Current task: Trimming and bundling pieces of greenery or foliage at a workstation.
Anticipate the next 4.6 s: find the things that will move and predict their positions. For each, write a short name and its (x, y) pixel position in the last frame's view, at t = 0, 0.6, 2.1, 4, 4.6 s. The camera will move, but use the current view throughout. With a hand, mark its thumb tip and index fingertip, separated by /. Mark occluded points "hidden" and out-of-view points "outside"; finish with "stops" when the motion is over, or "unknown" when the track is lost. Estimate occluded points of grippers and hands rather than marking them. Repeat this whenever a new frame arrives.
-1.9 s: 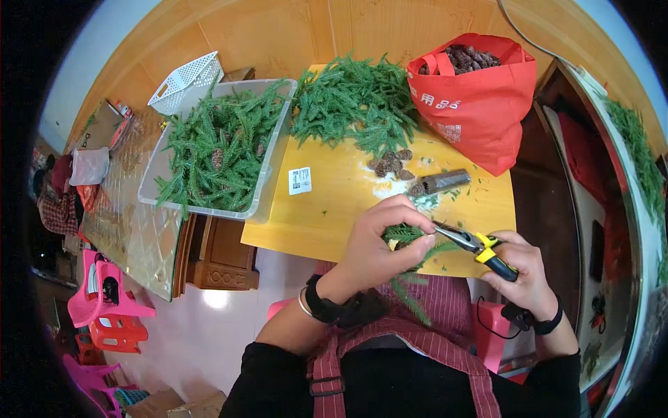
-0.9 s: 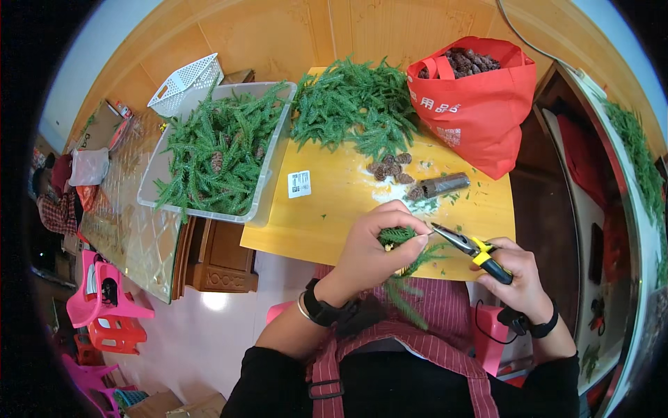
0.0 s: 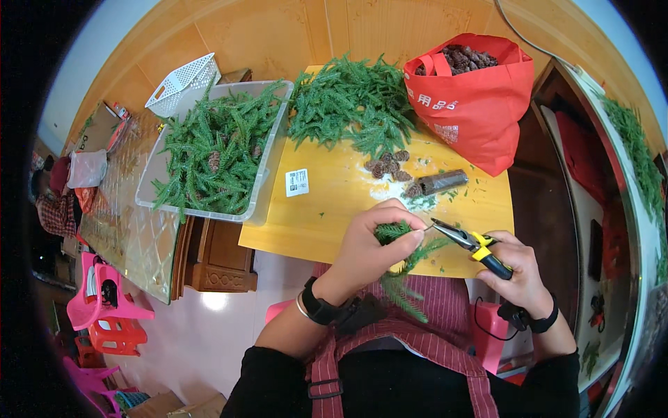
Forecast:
yellow and black needle-nose pliers: (476, 247) (475, 246) (481, 248) (482, 250) (488, 272)
small green wreath with pine cone: (401, 246) (402, 245) (400, 242) (399, 243) (406, 259)
left hand: (418, 239)/(419, 234) (416, 236)/(417, 228) (416, 244)/(414, 228) (414, 250)/(415, 237) (412, 266)/(422, 254)
right hand: (477, 277)/(485, 264) (479, 277)/(493, 273) (486, 282)/(491, 269) (486, 279)/(499, 268) (508, 295)/(510, 291)

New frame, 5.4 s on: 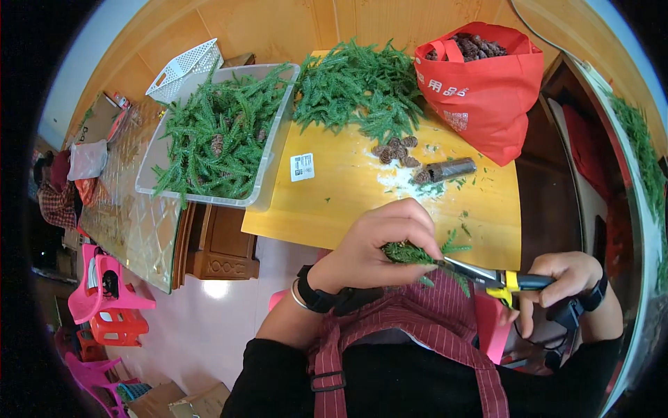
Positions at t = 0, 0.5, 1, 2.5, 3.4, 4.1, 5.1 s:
yellow and black needle-nose pliers: (500, 282) (503, 287) (497, 286) (482, 233) (476, 236) (478, 238) (475, 229)
small green wreath with pine cone: (415, 255) (417, 257) (411, 253) (402, 231) (399, 228) (398, 230) (400, 222)
left hand: (426, 265)/(432, 257) (426, 270)/(436, 260) (419, 266)/(429, 257) (416, 234)/(417, 223) (415, 231)/(413, 220) (413, 236)/(414, 225) (417, 231)/(414, 206)
right hand: (541, 302)/(522, 327) (540, 316)/(528, 333) (527, 318)/(516, 319) (492, 276)/(509, 251) (488, 290)/(496, 257) (497, 285)/(517, 259) (489, 281)/(504, 261)

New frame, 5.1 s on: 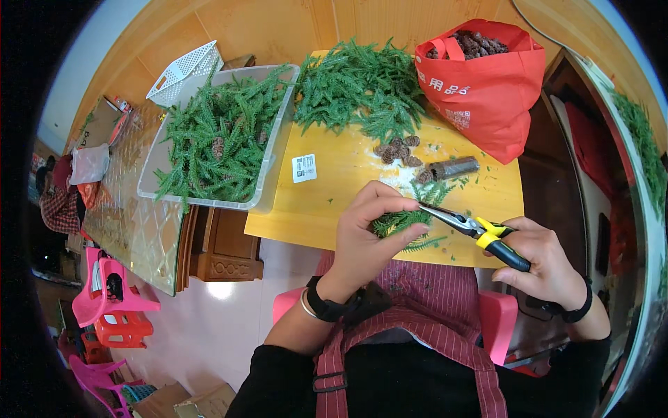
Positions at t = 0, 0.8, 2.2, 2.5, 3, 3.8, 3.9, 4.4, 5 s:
yellow and black needle-nose pliers: (478, 230) (477, 230) (503, 203) (497, 201) stops
small green wreath with pine cone: (403, 223) (404, 226) (206, 125) (191, 95) (231, 107) stops
small green fir sprig ring: hidden hidden hidden hidden hidden (407, 146) (414, 185) (413, 208) (415, 215)
left hand: (419, 232)/(416, 207) (420, 236)/(416, 211) (191, 110)/(193, 105) (172, 79)/(171, 79) (359, 87)/(366, 88) (387, 137)/(399, 135) (389, 170)/(403, 166) (400, 212)/(402, 196) (398, 212)/(403, 214)
right hand: (492, 282)/(507, 262) (489, 282)/(503, 262) (508, 229)/(514, 223) (506, 226)/(510, 220) (477, 206)/(478, 216) (458, 176)/(454, 156) (444, 183)/(435, 164) (432, 197)/(426, 182) (431, 222)/(429, 185)

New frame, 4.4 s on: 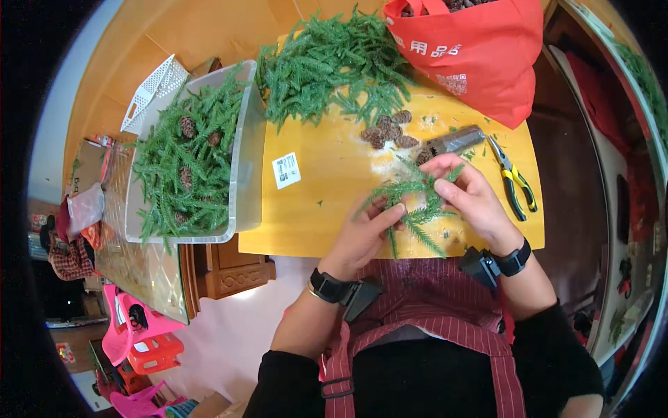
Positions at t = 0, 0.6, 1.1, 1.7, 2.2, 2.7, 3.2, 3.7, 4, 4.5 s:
small green fir sprig ring: (414, 202) (418, 207) (414, 213) (415, 205) (422, 208) (417, 223) stops
left hand: (400, 207)/(399, 187) (398, 206)/(404, 207) (400, 214)/(401, 199) (410, 209)/(386, 179) (412, 224)/(409, 212) (399, 207)/(408, 209) (406, 214)/(406, 208) (415, 225)/(402, 206) (410, 219)/(404, 208) (400, 215)/(397, 207)
right hand: (434, 188)/(425, 169) (437, 213)/(429, 170) (432, 212)/(429, 175) (429, 215)/(428, 174) (438, 213)/(437, 177) (419, 248)/(416, 192) (419, 245)/(422, 199) (421, 239)/(421, 207) (422, 242)/(425, 210) (419, 245)/(423, 204)

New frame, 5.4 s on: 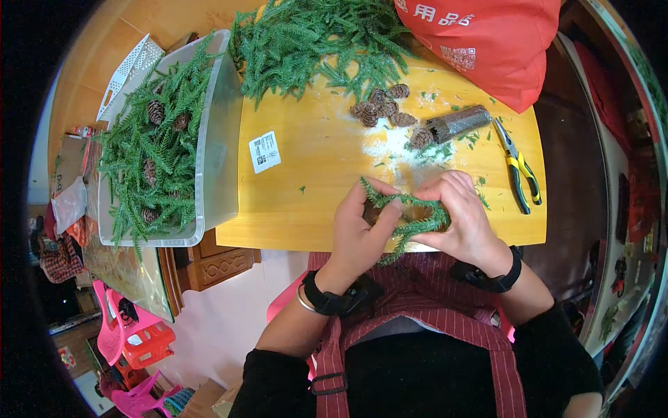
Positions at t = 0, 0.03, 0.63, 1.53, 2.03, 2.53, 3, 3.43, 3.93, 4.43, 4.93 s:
small green fir sprig ring: (414, 214) (414, 214) (391, 195) (341, 155) (325, 155) stops
small brown pine cone: hidden hidden hidden hidden (311, 99) (311, 99) (311, 99) (311, 99) (311, 99) (316, 97) (409, 204)
left hand: (397, 203)/(391, 194) (397, 203)/(391, 194) (371, 185)/(362, 176) (378, 199)/(373, 181) (386, 192)/(381, 176) (386, 191)/(379, 176) (386, 190)/(382, 176) (389, 190)/(384, 176) (389, 189)/(384, 176) (393, 186)/(388, 174) (401, 193)/(407, 174)
right hand: (417, 238)/(424, 197) (417, 238)/(424, 198) (425, 225)/(433, 161) (436, 137)/(429, 128) (432, 125)/(432, 120) (430, 121)/(431, 118) (414, 117)/(414, 115) (430, 119)/(429, 112) (343, 80)/(347, 80) (323, 103)/(321, 91) (413, 201)/(403, 189)

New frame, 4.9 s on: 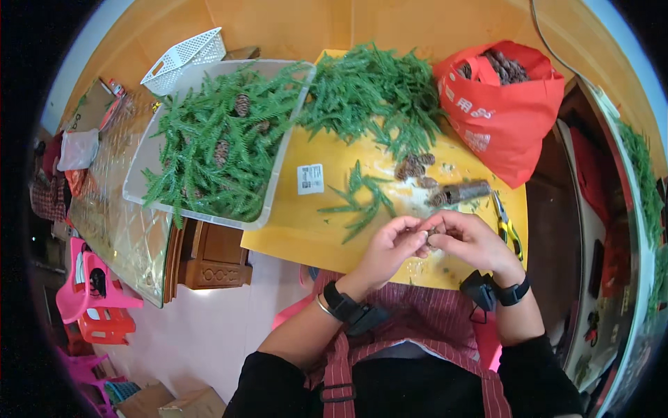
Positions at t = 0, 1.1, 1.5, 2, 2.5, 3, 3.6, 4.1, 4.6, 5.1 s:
small brown pine cone: (427, 242) (428, 250) (430, 252) (432, 255) (431, 251) (434, 258) (430, 261) (431, 278) (439, 280) (439, 280)
thin brown wire: (432, 232) (436, 249) (437, 250) (438, 250) (438, 244) (441, 255) (438, 255) (434, 269) (446, 276) (448, 278)
left hand: (419, 236)/(425, 223) (427, 264)/(422, 236) (430, 273)/(419, 244) (435, 273)/(427, 242) (418, 248)/(425, 239) (418, 248)/(430, 246) (422, 250)/(430, 250) (430, 260)/(438, 269) (436, 275)/(441, 272) (438, 277)/(446, 272)
right hand: (431, 240)/(424, 231) (454, 257)/(440, 252) (447, 262)/(439, 249) (443, 261)/(436, 244) (444, 259)/(438, 240) (445, 261)/(448, 256) (443, 261)/(448, 256) (440, 301)/(423, 242) (452, 297)/(436, 247) (459, 298)/(440, 259)

